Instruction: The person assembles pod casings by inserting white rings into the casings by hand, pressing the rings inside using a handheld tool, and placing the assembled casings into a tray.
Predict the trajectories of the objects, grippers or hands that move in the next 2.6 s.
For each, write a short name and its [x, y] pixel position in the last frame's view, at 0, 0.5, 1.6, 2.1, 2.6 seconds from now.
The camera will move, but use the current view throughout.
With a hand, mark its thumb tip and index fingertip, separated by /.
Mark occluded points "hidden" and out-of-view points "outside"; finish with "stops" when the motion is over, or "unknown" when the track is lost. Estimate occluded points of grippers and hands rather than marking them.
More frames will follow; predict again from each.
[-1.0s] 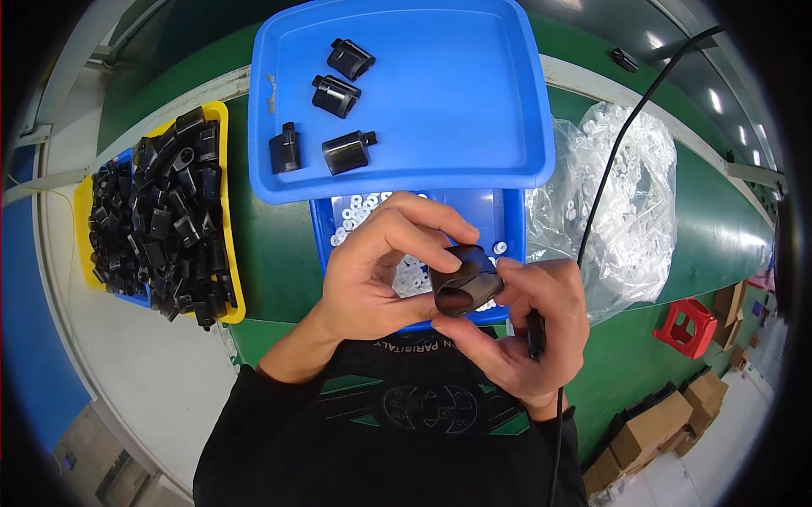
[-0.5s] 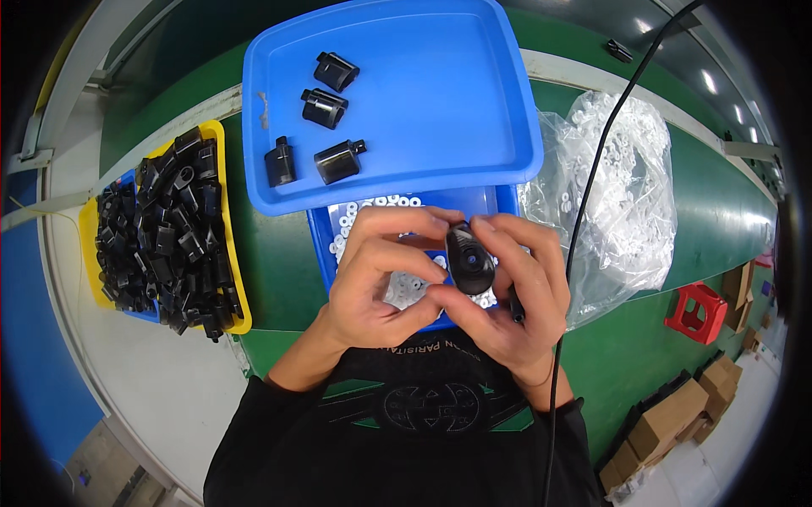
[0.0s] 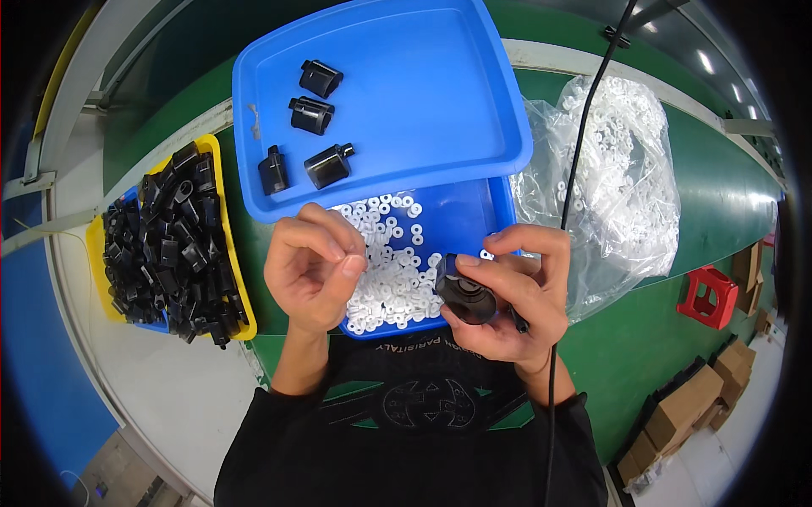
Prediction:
black pod casing: [464, 290] [460, 304] [409, 305] [424, 307] [439, 322]
black rod-shaped pressing tool: [519, 318] [517, 327] [516, 319] [467, 354] hidden
left hand: [361, 256]/[334, 249] [365, 244]/[340, 247] [434, 319]/[427, 281] [448, 324]/[453, 295] [460, 335]/[454, 301]
right hand: [451, 300]/[462, 253] [446, 312]/[453, 269] [581, 375]/[506, 354] [633, 475]/[573, 438] [601, 426]/[518, 413]

